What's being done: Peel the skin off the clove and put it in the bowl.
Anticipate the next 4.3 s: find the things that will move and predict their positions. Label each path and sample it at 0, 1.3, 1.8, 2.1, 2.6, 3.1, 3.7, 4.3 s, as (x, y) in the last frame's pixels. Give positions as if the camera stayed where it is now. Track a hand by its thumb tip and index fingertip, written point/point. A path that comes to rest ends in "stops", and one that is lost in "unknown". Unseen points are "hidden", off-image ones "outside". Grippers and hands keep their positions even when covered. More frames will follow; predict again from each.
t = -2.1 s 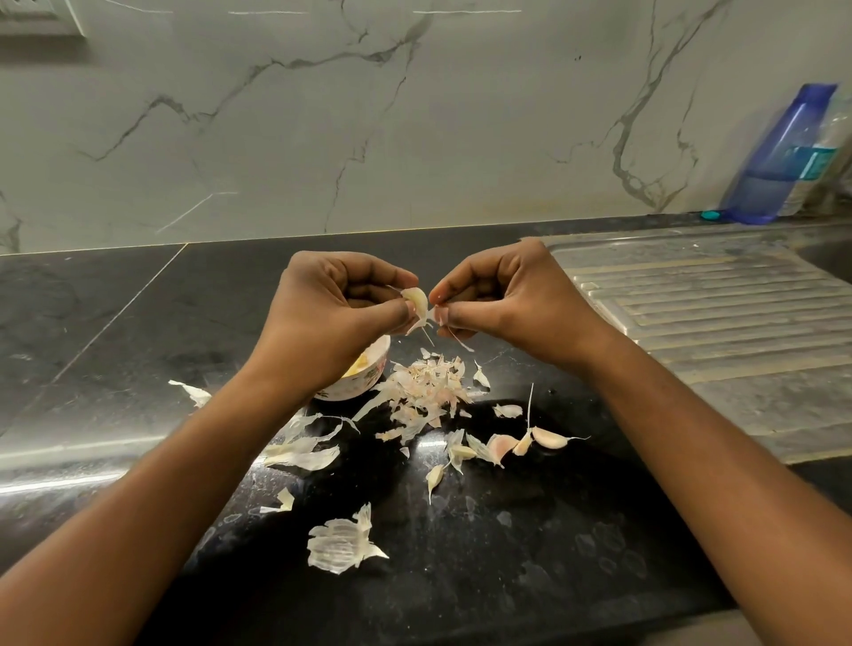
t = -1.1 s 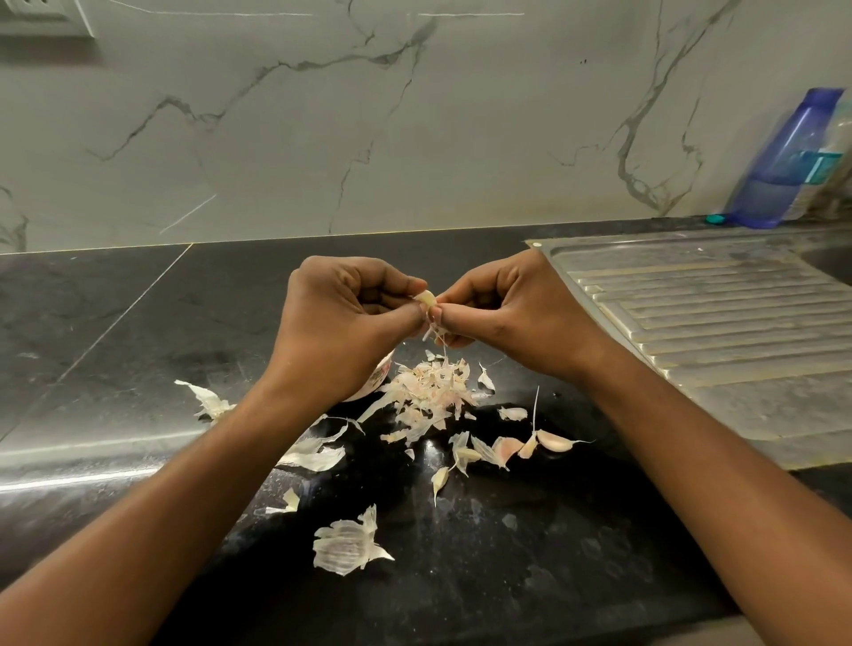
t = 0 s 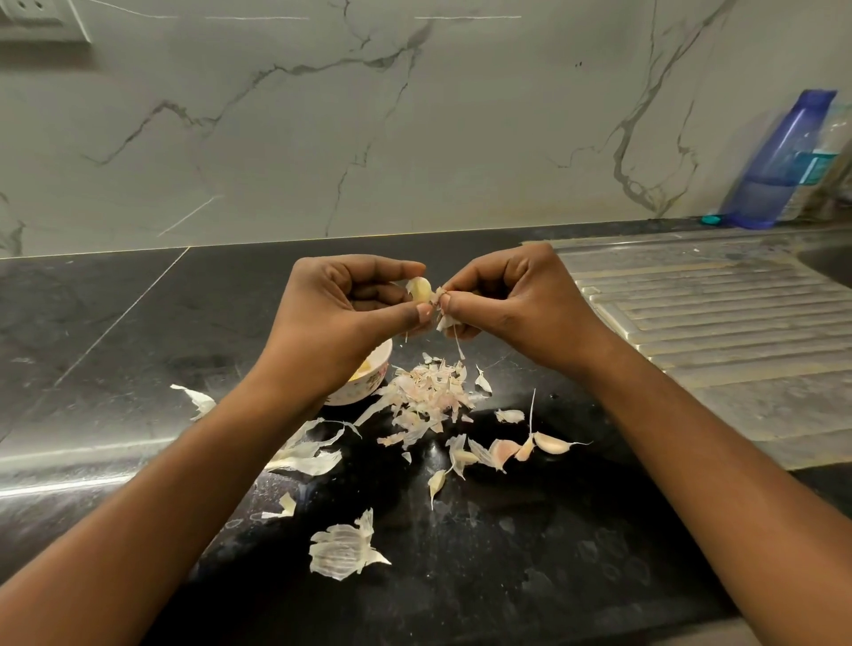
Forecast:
pale yellow garlic clove: (419, 290) (428, 326) (428, 317) (427, 309) (427, 294) (423, 287) stops
left hand: (424, 315)/(417, 272) (419, 327)/(432, 316) (416, 320)/(419, 311) (412, 317)/(415, 307) (409, 310)/(415, 299) (404, 303)/(410, 291) (404, 302)/(417, 288) (401, 307)/(410, 292)
right hand: (449, 299)/(446, 301) (445, 324)/(447, 333) (445, 312)/(442, 319) (445, 301)/(440, 306) (450, 287)/(439, 290) (453, 293)/(439, 295) (447, 306)/(446, 304) (452, 312)/(443, 301)

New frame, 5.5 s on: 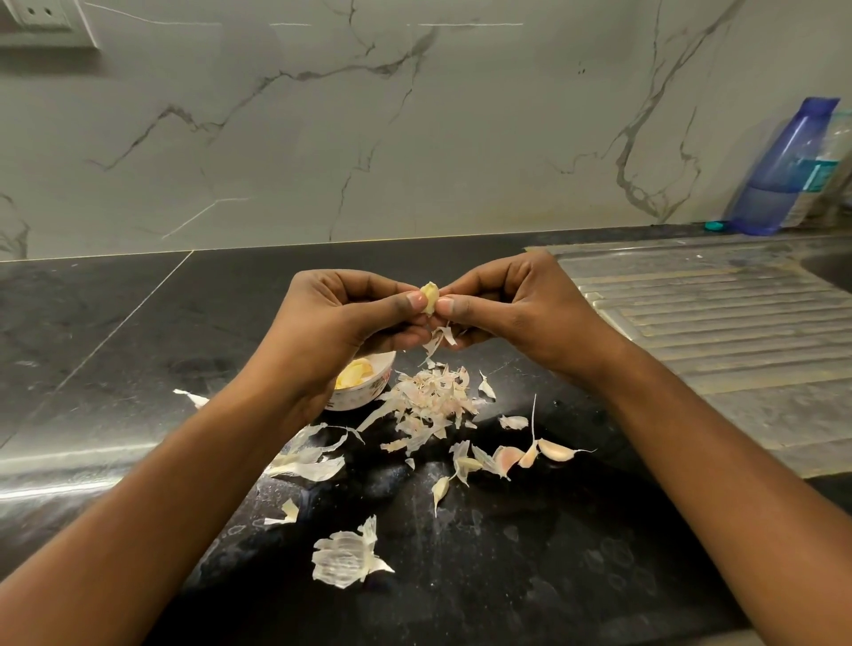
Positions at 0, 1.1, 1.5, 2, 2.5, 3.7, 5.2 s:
papery garlic skin scraps: (441, 337) (447, 339) (451, 338) (457, 330) (456, 339) (453, 338) (449, 341)
left hand: (415, 305)/(422, 301) (426, 315)/(428, 287) (425, 312)/(432, 291) (411, 301)/(416, 281) (421, 313)/(426, 294) (420, 322)/(428, 304) (413, 311)/(431, 303)
right hand: (448, 306)/(437, 301) (447, 305)/(444, 305) (449, 302)/(448, 303) (457, 297)/(455, 300) (451, 305)/(452, 308) (452, 308)/(447, 309) (443, 319)/(439, 321)

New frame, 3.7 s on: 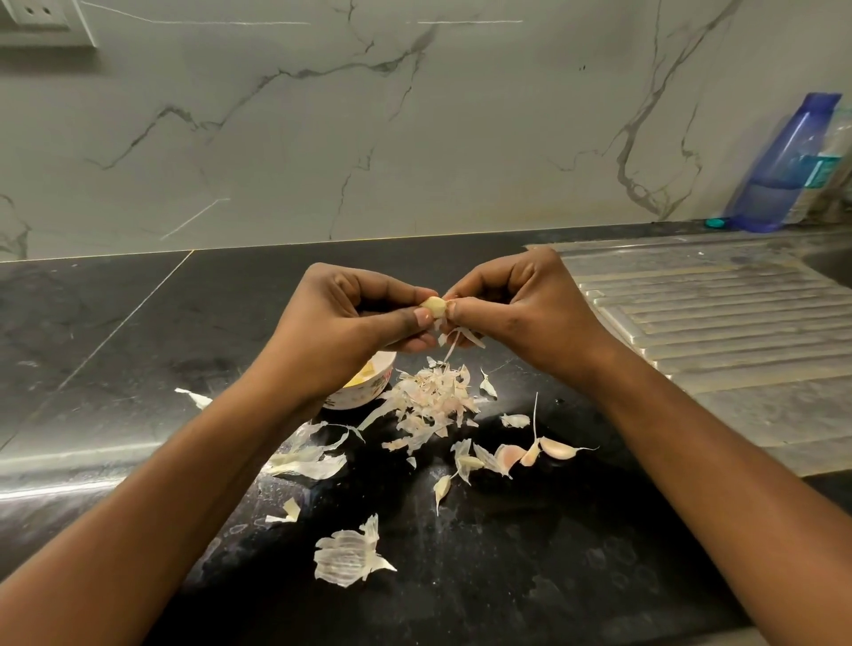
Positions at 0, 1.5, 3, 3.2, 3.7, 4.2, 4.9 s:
pale yellow garlic clove: (434, 308) (436, 303) (421, 304) (422, 306) (425, 313) (419, 289) (356, 341)
papery garlic skin scraps: (454, 336) (450, 339) (458, 304) (453, 333) (449, 329) (468, 296) (440, 349)
left hand: (421, 320)/(429, 302) (413, 309)/(432, 301) (407, 306)/(420, 303) (412, 309)/(422, 304) (420, 320)/(429, 304) (412, 306)/(418, 290) (360, 337)/(364, 324)
right hand: (453, 306)/(448, 307) (444, 317)/(440, 319) (461, 298)/(462, 304) (465, 323)/(448, 313) (452, 313)/(447, 311) (475, 284)/(472, 289) (466, 340)/(437, 329)

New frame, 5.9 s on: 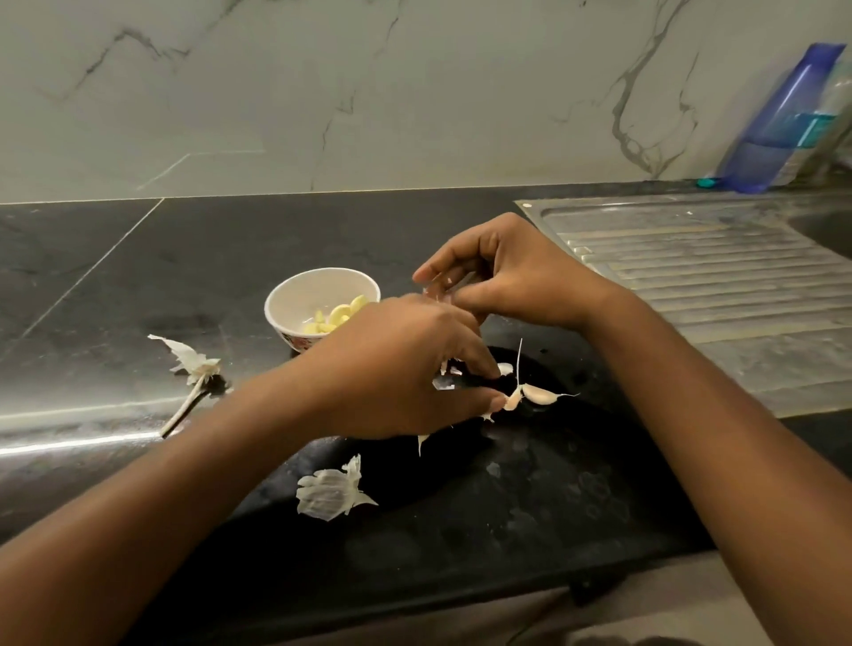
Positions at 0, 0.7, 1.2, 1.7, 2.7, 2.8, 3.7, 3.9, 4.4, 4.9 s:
pink-skinned garlic clove: (479, 365) (460, 312) (414, 270) (413, 260) (412, 255) (411, 257) (413, 257) (414, 257) (414, 257) (409, 240)
left hand: (509, 393)/(505, 377) (463, 315)/(459, 317) (410, 260)/(404, 252) (403, 247)/(394, 241) (410, 266)/(401, 242) (408, 270)/(399, 251) (400, 269)/(403, 258) (400, 268)/(405, 257) (394, 264)/(404, 256) (392, 248)/(393, 235)
right hand: (456, 301)/(427, 281) (476, 278)/(444, 278) (438, 291)/(441, 275) (422, 281)/(416, 253) (433, 260)/(421, 244) (431, 262)/(420, 249) (423, 258)/(415, 253) (423, 254)/(417, 252) (429, 252)/(420, 252) (426, 245)/(423, 248)

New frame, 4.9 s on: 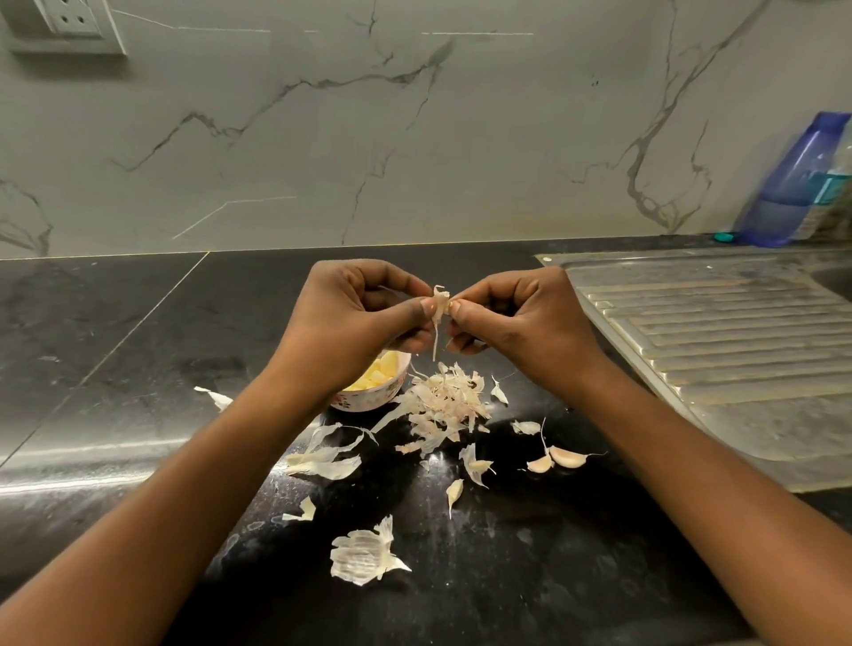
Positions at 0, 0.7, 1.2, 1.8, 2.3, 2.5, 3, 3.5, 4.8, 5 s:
pink-skinned garlic clove: (439, 302) (438, 301) (439, 309) (442, 316) (446, 319) (445, 316) (443, 306) (447, 319) (448, 299) (450, 299)
left hand: (425, 311)/(425, 299) (424, 319)/(427, 307) (430, 321)/(429, 310) (433, 324)/(438, 312) (433, 328)/(441, 314) (433, 326)/(439, 313) (426, 324)/(430, 311) (433, 327)/(442, 315) (435, 318)/(437, 304) (435, 319)/(438, 304)
right hand: (456, 308)/(453, 310) (466, 301)/(465, 310) (458, 320)/(454, 313) (460, 318)/(454, 318) (463, 322)/(455, 315) (464, 317)/(456, 315) (473, 305)/(466, 303) (462, 316)/(458, 315) stops

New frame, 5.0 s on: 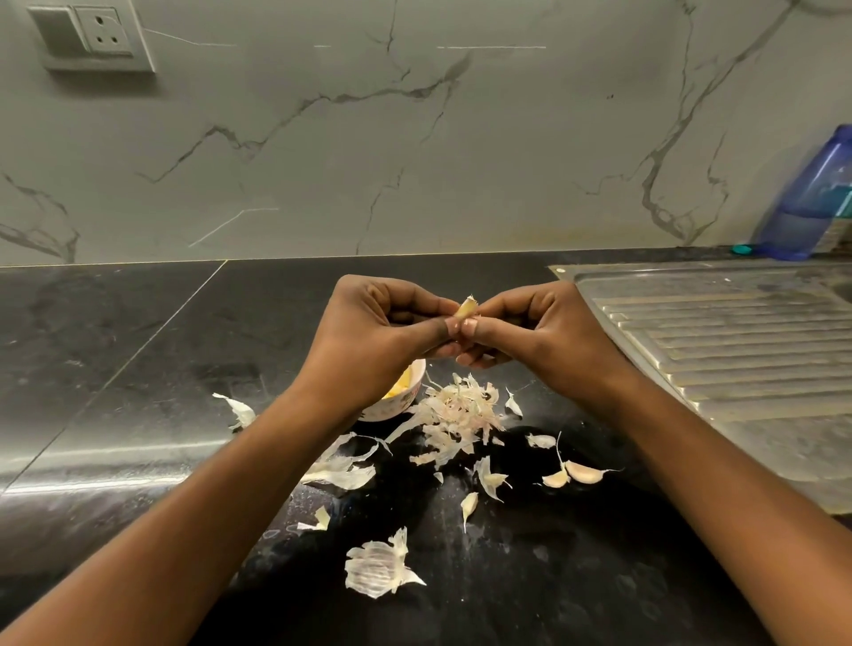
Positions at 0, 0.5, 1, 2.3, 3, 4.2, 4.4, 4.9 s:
right hand: (473, 327)/(463, 324) (477, 326)/(468, 324) (494, 313)/(481, 311) (489, 314)/(481, 315) (485, 311)/(477, 312) (485, 328)/(482, 326) (483, 328)/(475, 327) (484, 325)/(474, 325)

